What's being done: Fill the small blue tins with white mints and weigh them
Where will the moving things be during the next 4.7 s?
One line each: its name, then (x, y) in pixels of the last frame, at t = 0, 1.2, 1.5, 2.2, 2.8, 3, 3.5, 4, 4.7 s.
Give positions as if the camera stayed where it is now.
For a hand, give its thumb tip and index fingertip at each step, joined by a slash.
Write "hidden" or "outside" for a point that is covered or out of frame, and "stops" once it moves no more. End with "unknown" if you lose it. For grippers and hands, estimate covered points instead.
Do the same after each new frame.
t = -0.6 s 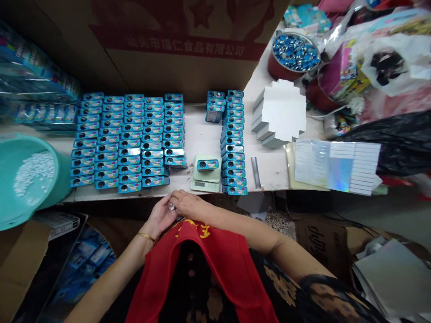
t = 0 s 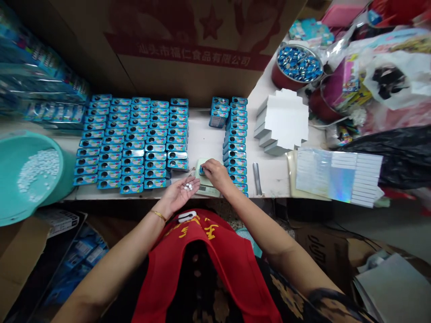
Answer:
small blue tin: (208, 170) (208, 170) (208, 170) (209, 170) (203, 172) (207, 174) (195, 186) (202, 181) (211, 173)
handful of white mints: (189, 186) (182, 202) (181, 206) (173, 208) (172, 204) (173, 205) (180, 192) (185, 190) (162, 208)
left hand: (187, 180)/(194, 177) (179, 198)/(182, 199) (181, 200)/(184, 198) (173, 203)/(177, 199) (172, 199)/(176, 195) (173, 200)/(177, 196) (180, 183)/(181, 182) (185, 182)/(188, 181) (164, 202)/(166, 197)
right hand: (204, 170)/(199, 169) (180, 211)/(176, 210) (195, 192)/(191, 185) (214, 175)/(213, 164) (208, 177)/(205, 169) (210, 178)/(209, 169) (202, 193)/(195, 181) (208, 186)/(205, 175) (181, 183)/(175, 176)

